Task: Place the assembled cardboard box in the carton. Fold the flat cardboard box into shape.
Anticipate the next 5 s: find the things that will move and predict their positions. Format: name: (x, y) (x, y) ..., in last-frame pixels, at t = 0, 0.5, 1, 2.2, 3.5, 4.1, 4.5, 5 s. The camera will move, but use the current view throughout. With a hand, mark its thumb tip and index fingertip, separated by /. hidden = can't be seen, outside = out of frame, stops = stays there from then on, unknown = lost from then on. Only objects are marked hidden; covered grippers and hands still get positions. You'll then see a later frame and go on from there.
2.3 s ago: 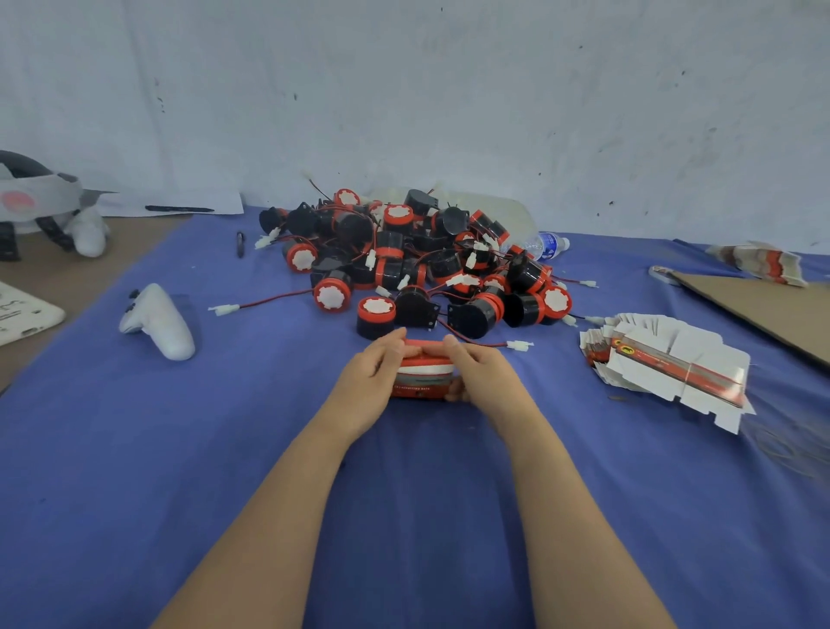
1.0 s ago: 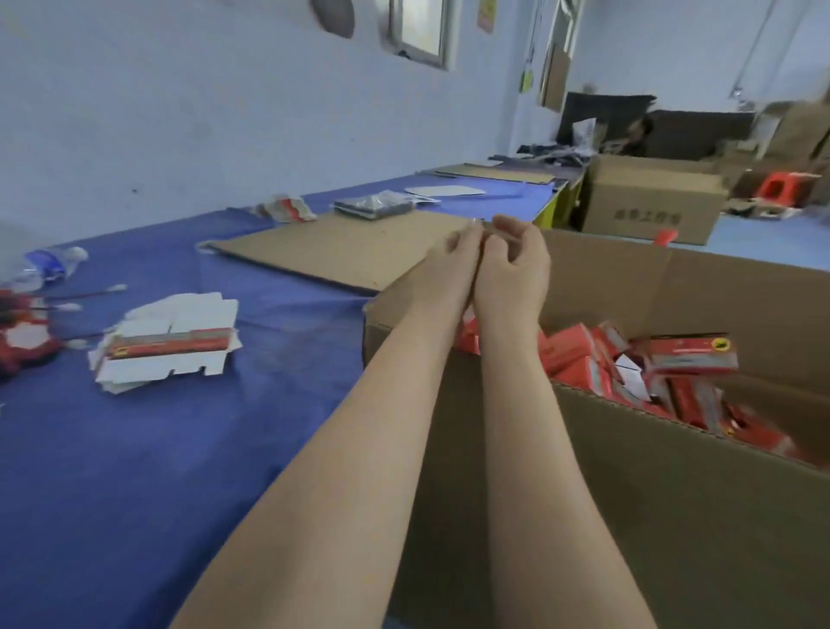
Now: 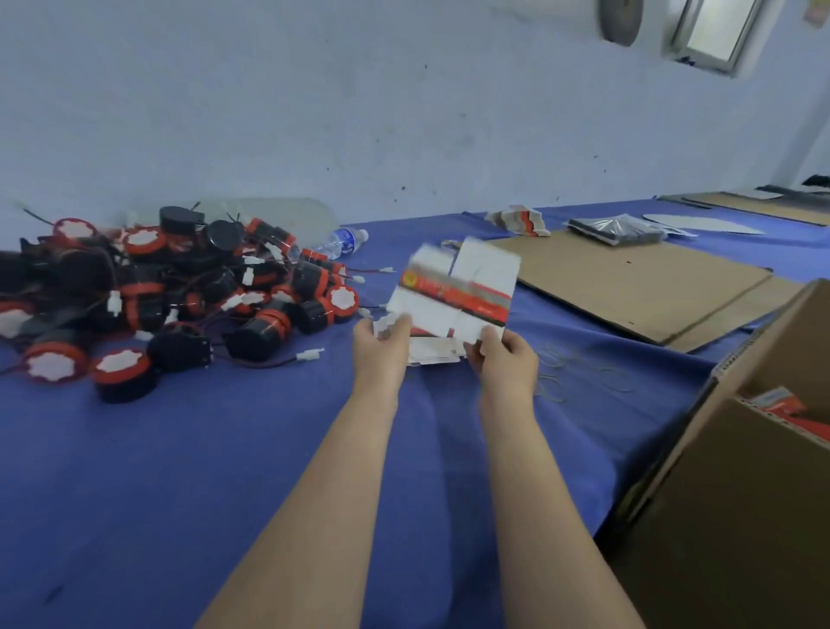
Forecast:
red and white cardboard box: (456, 292) (201, 309) (118, 383) (158, 381) (81, 406) (194, 390) (154, 407) (175, 389)
left hand: (405, 317)/(400, 319) (165, 347)/(185, 332) (78, 419)/(70, 392) (122, 396)/(118, 355) (14, 422)/(34, 389) (127, 403)/(131, 344) (109, 421)/(104, 378) (151, 402)/(168, 405)
right hand: (486, 332)/(479, 335) (135, 319)/(191, 241) (162, 407)/(137, 369) (210, 388)/(192, 365) (124, 403)/(98, 373) (201, 384)/(206, 371) (172, 409)/(167, 379) (193, 376)/(191, 379)

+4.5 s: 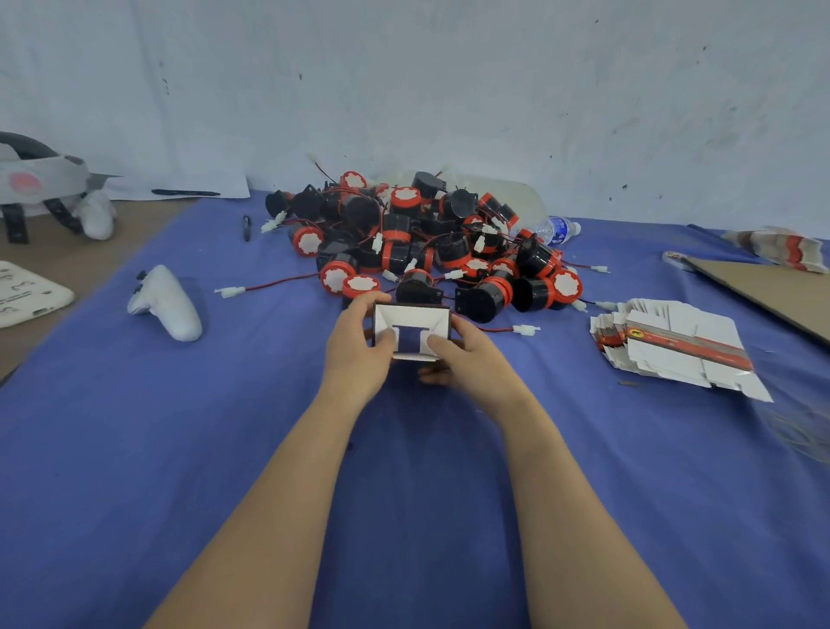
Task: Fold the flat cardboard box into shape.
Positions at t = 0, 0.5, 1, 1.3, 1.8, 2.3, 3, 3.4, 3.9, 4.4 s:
red and white cardboard box: (411, 332) (435, 322) (433, 320) (437, 319) (440, 302) (437, 305) (407, 317) (411, 326) (388, 311) (391, 319)
left hand: (384, 332)/(392, 296) (437, 325)/(438, 333) (411, 317)/(408, 299) (426, 321)/(411, 294) (457, 328)/(425, 284) (451, 328)/(424, 293) (395, 320)/(395, 313) (383, 334)/(400, 302) (373, 276)/(376, 280) (345, 273)/(365, 270)
right hand: (428, 338)/(424, 313) (449, 316)/(439, 318) (434, 315)/(457, 280) (438, 315)/(459, 288) (446, 295)/(453, 274) (436, 306)/(464, 273) (389, 340)/(407, 266) (430, 321)/(418, 334) (481, 270)/(432, 276) (447, 291)/(411, 299)

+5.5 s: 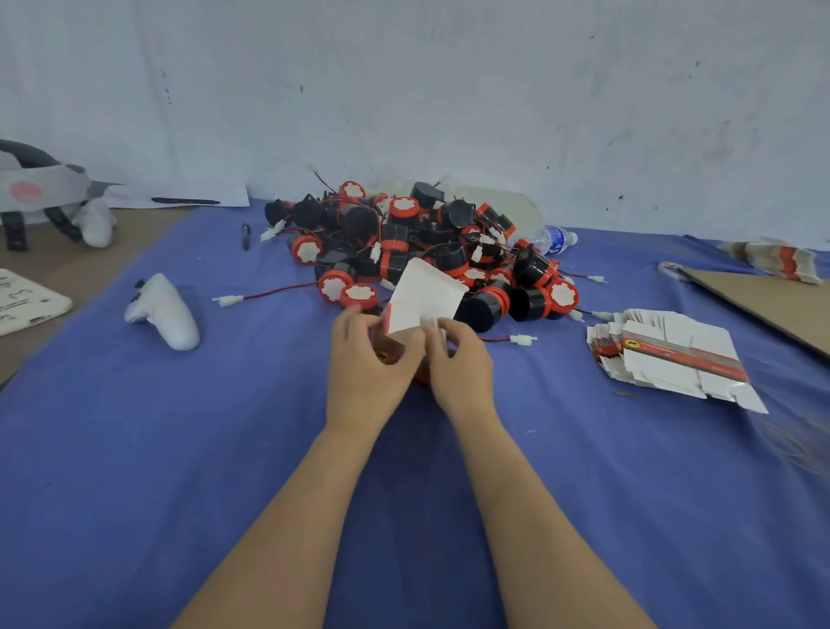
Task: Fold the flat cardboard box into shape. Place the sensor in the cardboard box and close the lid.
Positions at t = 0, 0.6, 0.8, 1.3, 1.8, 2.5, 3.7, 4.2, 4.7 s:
red and white cardboard box: (415, 324) (396, 315) (361, 306) (321, 308) (402, 325) (412, 346) (419, 353) (422, 356) (424, 357)
black and red wired sensor: hidden hidden (409, 290) (390, 310) (440, 272) (407, 333) (407, 357) stops
left hand: (413, 332)/(390, 324) (375, 302)/(364, 289) (330, 304)/(319, 299) (303, 332)/(294, 303) (376, 333)/(375, 326) (372, 330)/(378, 353) (410, 342)/(392, 332) (415, 344)/(392, 329) (418, 345)/(396, 332)
right hand: (431, 322)/(431, 320) (430, 310)/(408, 327) (423, 296)/(410, 306) (373, 313)/(404, 297) (421, 293)/(448, 247) (399, 318)/(425, 321) (495, 333)/(506, 371) (482, 306)/(485, 315) (506, 302)/(515, 289)

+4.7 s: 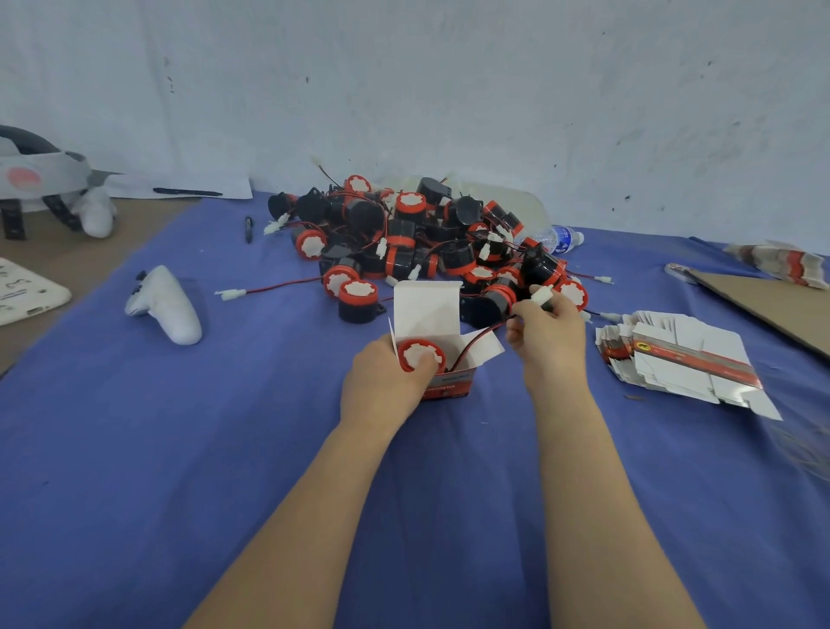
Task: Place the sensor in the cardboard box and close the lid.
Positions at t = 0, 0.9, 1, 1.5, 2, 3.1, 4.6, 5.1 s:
black and red wired sensor: (420, 357) (421, 356) (421, 356) (422, 357) (421, 357) (437, 365) hidden hidden
left hand: (426, 344)/(403, 330) (427, 345)/(409, 333) (426, 346)/(410, 336) (426, 346)/(405, 337) (425, 347)/(406, 317) (411, 326)/(388, 313) (419, 339)/(421, 324) (436, 342)/(372, 318)
right hand: (517, 301)/(526, 288) (473, 333)/(478, 343) (465, 330)/(468, 334) (464, 341)/(446, 324) (460, 333)/(447, 330) (475, 331)/(462, 335) (460, 339)/(464, 324) (460, 340)/(470, 322)

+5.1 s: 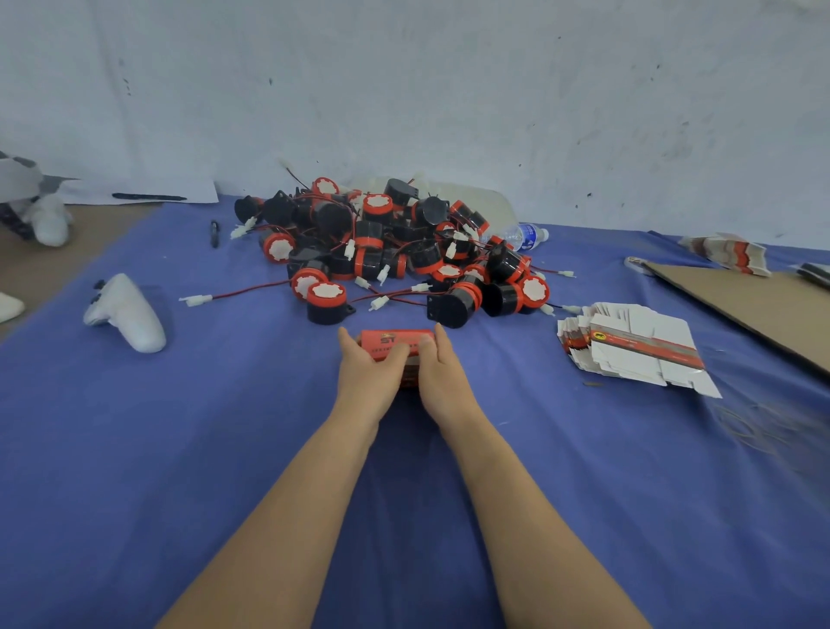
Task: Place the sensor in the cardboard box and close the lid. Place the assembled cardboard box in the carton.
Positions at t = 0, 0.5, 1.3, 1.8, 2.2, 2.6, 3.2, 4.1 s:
red and white cardboard box: (397, 354) (404, 356) (394, 350) (715, 263) hidden hidden hidden hidden
red and white cardboard box: (646, 349) (646, 349) (646, 349) (646, 349) (646, 349) (646, 349) (648, 339) (466, 249)
left hand: (402, 339)/(340, 319) (390, 340)/(399, 318) (394, 345)/(340, 316) (688, 238)/(654, 211) unknown
right hand: (426, 336)/(436, 318) (423, 355)/(415, 323) (428, 344)/(430, 324) (772, 272)/(756, 263) unknown

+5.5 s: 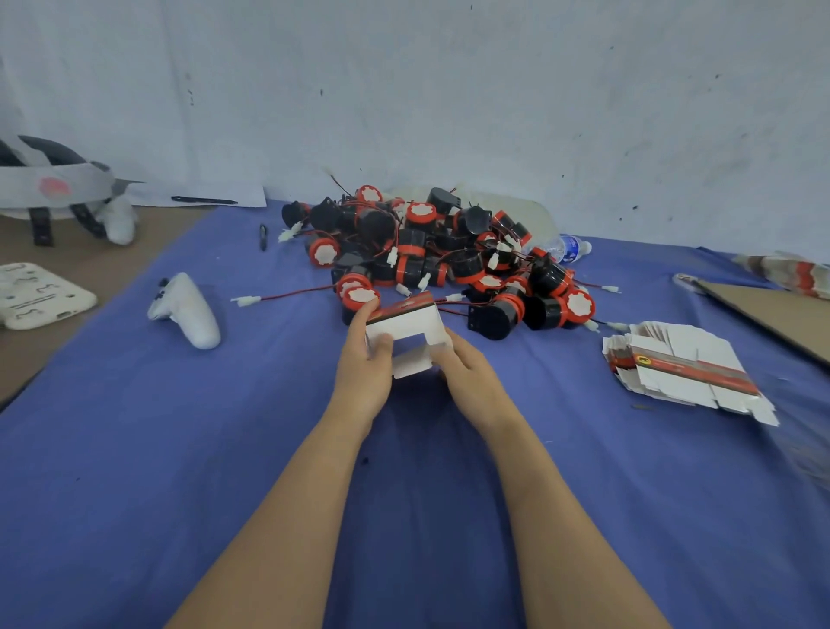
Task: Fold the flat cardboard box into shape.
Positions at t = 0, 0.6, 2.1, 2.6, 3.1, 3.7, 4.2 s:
red and white cardboard box: (407, 335) (407, 338) (452, 336) (454, 325) (440, 332) (415, 330) (412, 322)
left hand: (382, 330)/(375, 293) (364, 327)/(375, 302) (434, 350)/(442, 336) (422, 324)/(421, 348) (423, 330)/(411, 315) (373, 298)/(393, 315) (392, 303)/(399, 317)
right hand: (431, 344)/(416, 323) (419, 333)/(441, 338) (460, 344)/(445, 355) (463, 310)/(485, 306) (447, 339)/(467, 304) (380, 389)/(374, 303) (401, 356)/(404, 290)

